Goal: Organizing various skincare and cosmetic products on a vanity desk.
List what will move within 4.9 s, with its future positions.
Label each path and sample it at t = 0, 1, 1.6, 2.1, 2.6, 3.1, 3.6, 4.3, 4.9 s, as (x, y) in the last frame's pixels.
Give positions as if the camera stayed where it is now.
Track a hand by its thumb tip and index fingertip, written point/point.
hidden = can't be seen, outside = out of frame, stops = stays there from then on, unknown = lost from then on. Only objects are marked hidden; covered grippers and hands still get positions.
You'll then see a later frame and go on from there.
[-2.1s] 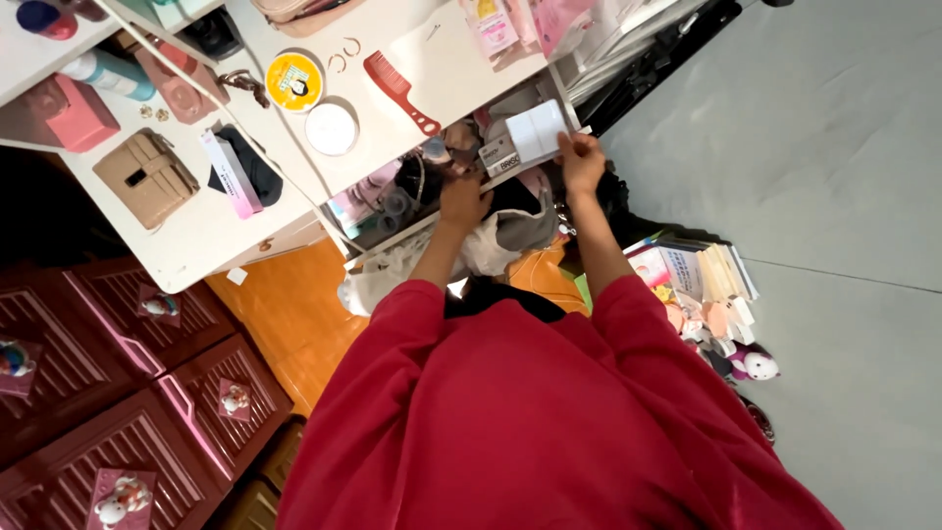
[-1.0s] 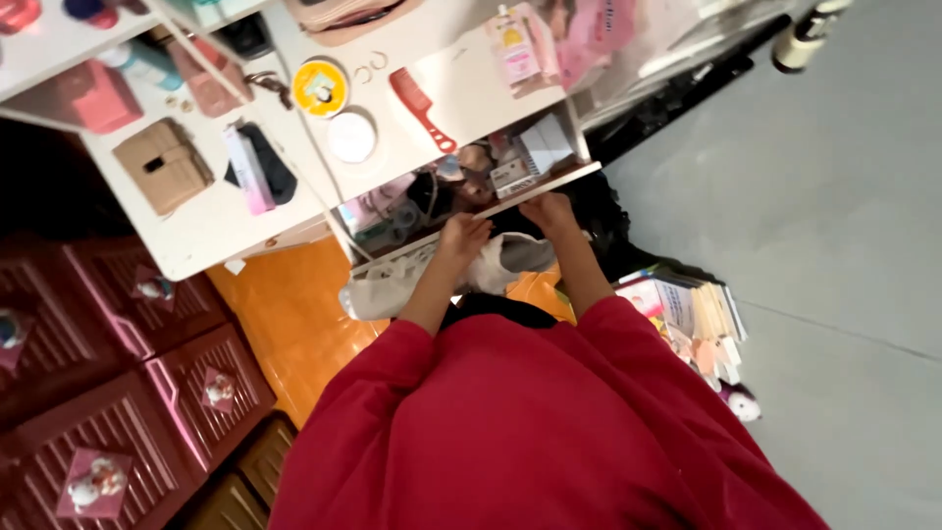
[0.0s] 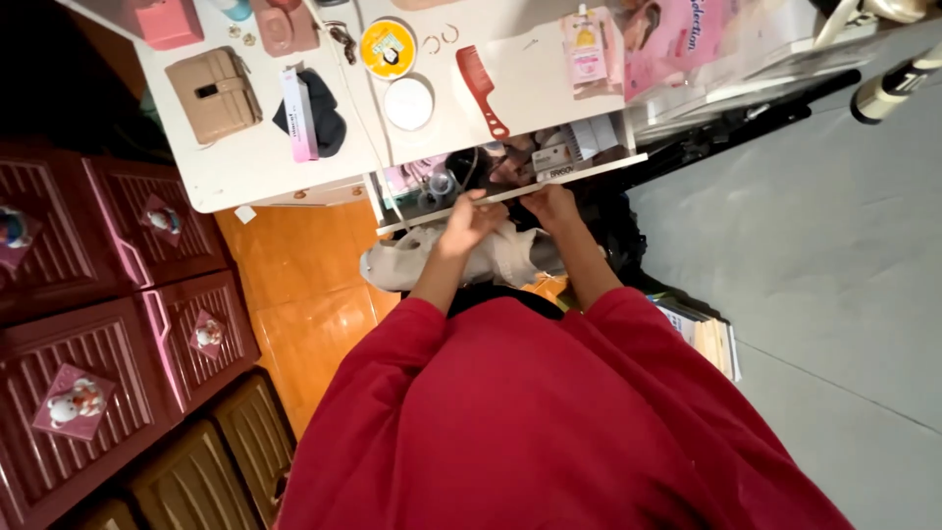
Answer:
slim white and pink carton: (299, 115) (299, 115) (299, 115) outside outside outside outside outside outside
black ankle sock: (324, 118) (324, 118) (324, 118) (324, 118) outside outside outside outside outside
left hand: (485, 189)/(504, 195) (460, 152)/(437, 128) (323, 52)/(322, 47) outside outside outside outside outside outside
right hand: (540, 180)/(532, 180) (504, 134)/(504, 124) (400, 42)/(418, 55) outside (284, 16)/outside outside outside outside outside

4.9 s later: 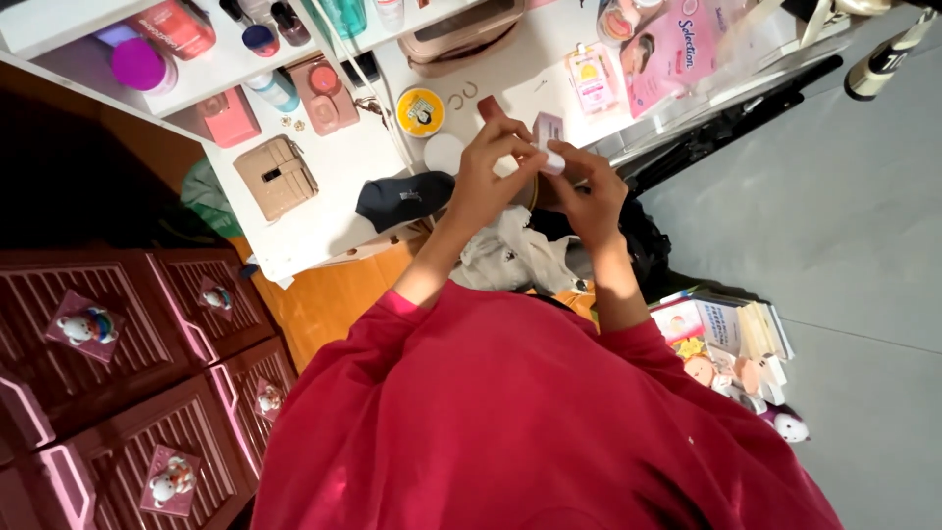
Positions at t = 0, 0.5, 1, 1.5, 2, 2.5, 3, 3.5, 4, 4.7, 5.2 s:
slim white and pink carton: (549, 141) (553, 128) (553, 129) (546, 115) (551, 96) (554, 89) (560, 93) (578, 162) (662, 150) (715, 118) (738, 133)
pink and yellow sachets: (592, 79) (592, 79) (592, 79) (592, 79) (592, 79) (592, 79) (592, 79) (592, 79) (594, 102) (612, 124) (620, 117)
left hand: (542, 163)/(536, 156) (539, 157)/(534, 148) (544, 161)/(540, 154) (543, 151)/(535, 145) (541, 142)/(534, 127) (543, 155)/(548, 113) (549, 148)/(554, 123) (582, 149)/(581, 122) (625, 136)/(630, 112) (663, 151)/(650, 123) (677, 151)/(647, 116)
right hand: (550, 169)/(564, 152) (548, 163)/(568, 144) (548, 162)/(566, 144) (545, 153)/(560, 132) (549, 147)/(565, 121) (554, 146)/(577, 116) (562, 146)/(586, 122) (581, 180)/(606, 160) (646, 183)/(668, 171) (694, 149)/(720, 139) (710, 165)/(735, 154)

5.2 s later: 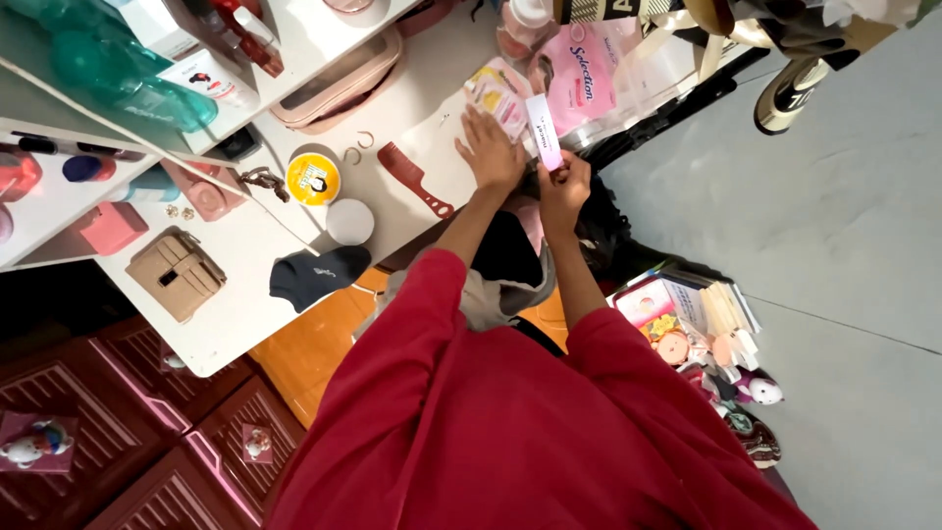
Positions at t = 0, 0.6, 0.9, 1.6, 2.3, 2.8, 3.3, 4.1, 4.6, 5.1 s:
slim white and pink carton: (545, 134) (544, 130) (522, 124) (475, 123) (423, 111) stops
black ankle sock: (316, 275) (316, 275) (316, 275) (316, 275) (316, 275) (316, 275) (316, 275) (65, 344) (44, 365) (44, 365)
pink and yellow sachets: (499, 99) (487, 91) (461, 95) (414, 108) (370, 95) stops
metal wristwatch: (265, 181) (265, 181) (265, 181) (265, 181) (265, 181) (265, 181) (265, 181) (265, 181) (248, 168) (247, 243)
round yellow-lidded jar: (312, 180) (312, 180) (312, 180) (312, 180) (312, 180) (312, 180) (312, 180) (245, 185) (205, 192) (227, 131)
pink cosmetic pouch: (340, 85) (340, 85) (340, 85) (340, 85) (340, 85) (264, 89) (209, 100) stops
left hand: (517, 147)/(479, 114) (517, 131)/(517, 97) (498, 143)/(491, 105) (437, 142)/(422, 130) (338, 140)/(335, 131) (253, 125)/(245, 113) (230, 160)/(226, 152) (167, 325)/(151, 317) (206, 202)/(192, 204) (181, 290)/(173, 284)
right hand: (539, 164)/(559, 151) (541, 163)/(558, 156) (521, 158)/(534, 151) (491, 150)/(498, 154) (363, 136)/(368, 103) (322, 96)/(323, 73) (302, 129)/(303, 117) (231, 202)/(220, 155) (195, 201)/(188, 178) (193, 280)/(199, 268)

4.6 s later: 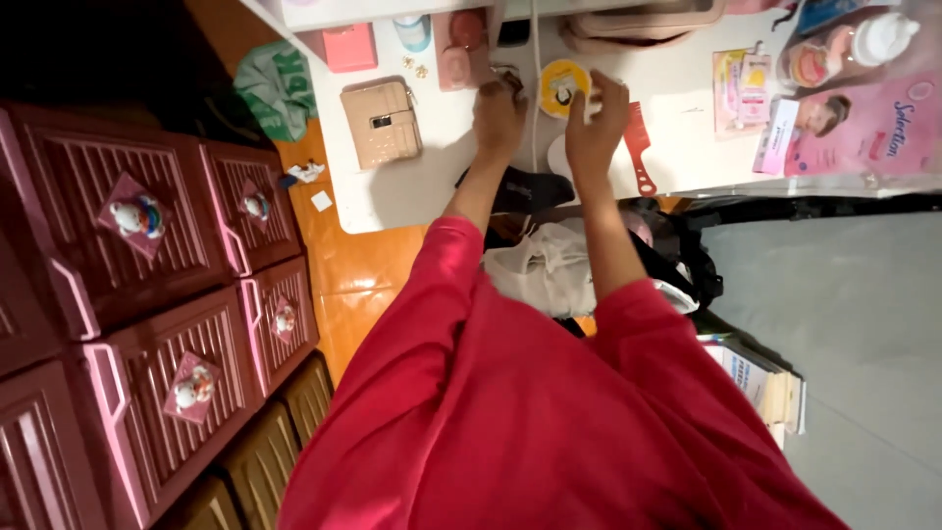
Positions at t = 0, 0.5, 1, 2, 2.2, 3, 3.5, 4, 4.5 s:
black ankle sock: (527, 190) (527, 190) (527, 190) (527, 190) (527, 190) (527, 190) (575, 163) (502, 229) (462, 208)
metal wristwatch: (506, 77) (500, 149) (520, 165) (522, 123) (519, 111) (502, 96) (467, 129) stops
round yellow-lidded jar: (564, 88) (642, 47) stops
left hand: (523, 95)/(505, 89) (512, 170)/(507, 160) (519, 149)/(524, 152) (522, 90)/(508, 79) (507, 60)/(495, 49) (505, 110)/(491, 85) (529, 187)/(533, 155) (492, 219)/(492, 205) (444, 201)/(435, 185)
right hand: (572, 95)/(588, 71) (518, 166)/(515, 155) (535, 157)/(523, 181) (539, 138)/(528, 138) (528, 116)/(520, 114) (507, 116)/(513, 112) (548, 191)/(561, 174) (499, 218)/(490, 212) (480, 210)/(480, 187)

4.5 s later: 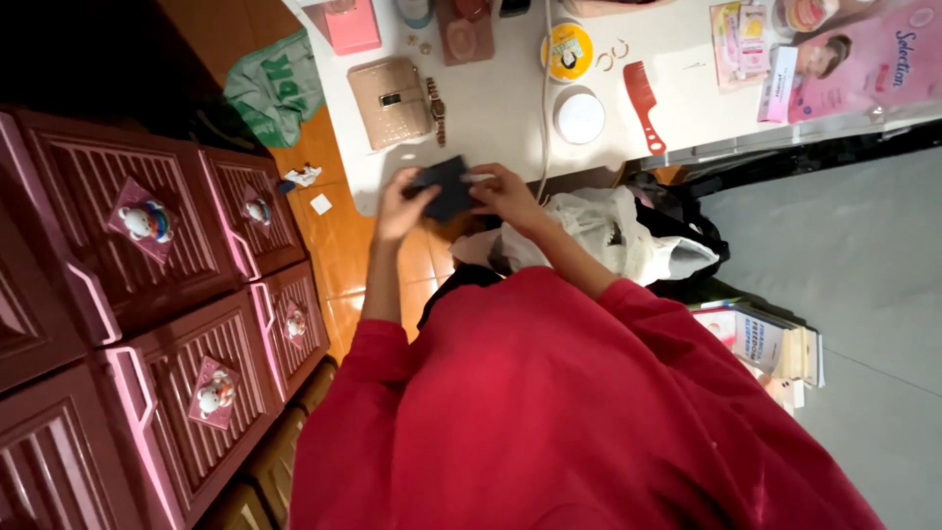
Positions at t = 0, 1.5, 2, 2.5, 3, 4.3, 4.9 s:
black ankle sock: (445, 188) (430, 211) stops
pink and yellow sachets: (740, 43) (740, 43) (740, 43) (740, 43) (740, 43) (805, 65) (809, 59)
round white jar: (578, 118) (556, 75) (542, 65) (543, 63) (603, 91) stops
round yellow-lidded jar: (567, 52) (607, 38) (590, 42) (576, 65) stops
red comb: (643, 105) (643, 105) (643, 105) (659, 96) (661, 108) (795, 128) (806, 107)
left hand: (436, 187)/(426, 172) (560, 108)/(559, 70) (555, 92)/(548, 57) (552, 101)/(545, 64) (562, 147)/(548, 127) (782, 92)/(812, 65) (801, 84)/(821, 43)
right hand: (473, 192)/(471, 170) (585, 92)/(596, 46) (588, 75)/(596, 31) (658, 101)/(690, 75) (662, 115)/(688, 94) (824, 143)/(823, 137) (817, 123)/(834, 100)

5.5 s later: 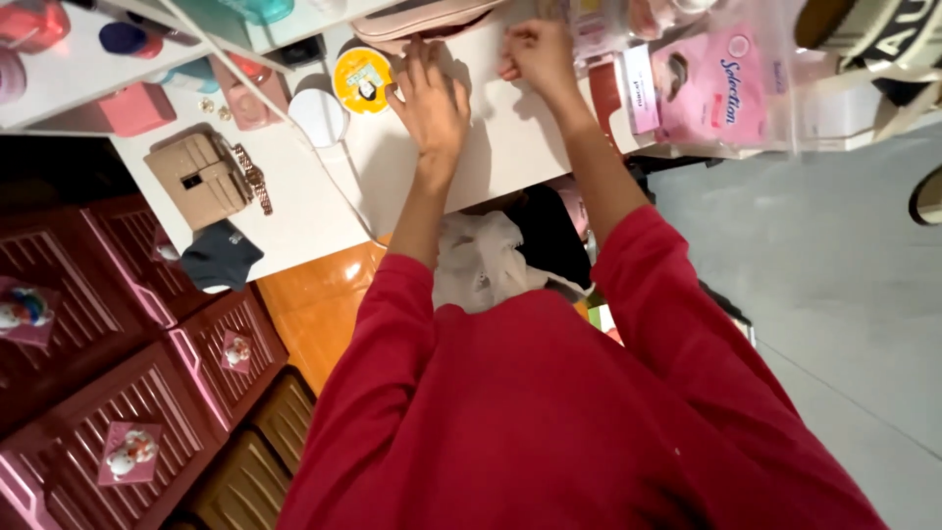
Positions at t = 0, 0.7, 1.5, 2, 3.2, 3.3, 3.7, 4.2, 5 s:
metal wristwatch: (253, 177) (253, 177) (253, 177) (253, 177) (253, 177) (253, 177) (253, 177) (236, 150) (126, 156)
gold hoop earring: (411, 74) (453, 86) (431, 123) (208, 171) hidden hidden (54, 105) stops
gold hoop earring: (425, 55) (466, 71) (437, 124) (218, 173) hidden hidden (65, 92) stops
left hand: (456, 81)/(428, 40) (455, 89)/(444, 66) (432, 116)/(429, 110) (223, 164)/(219, 151) (230, 58)/(241, 66) (219, 57)/(230, 63) (190, 88)/(200, 90) (197, 111)/(195, 101) (218, 189)/(201, 171)
right hand: (514, 32)/(511, 24) (467, 49)/(477, 50) (442, 114)/(441, 112) (232, 161)/(234, 153) (223, 102)/(217, 95) (223, 102)/(218, 97) (213, 94)/(211, 87) (231, 132)/(220, 114) (250, 167)/(255, 162)

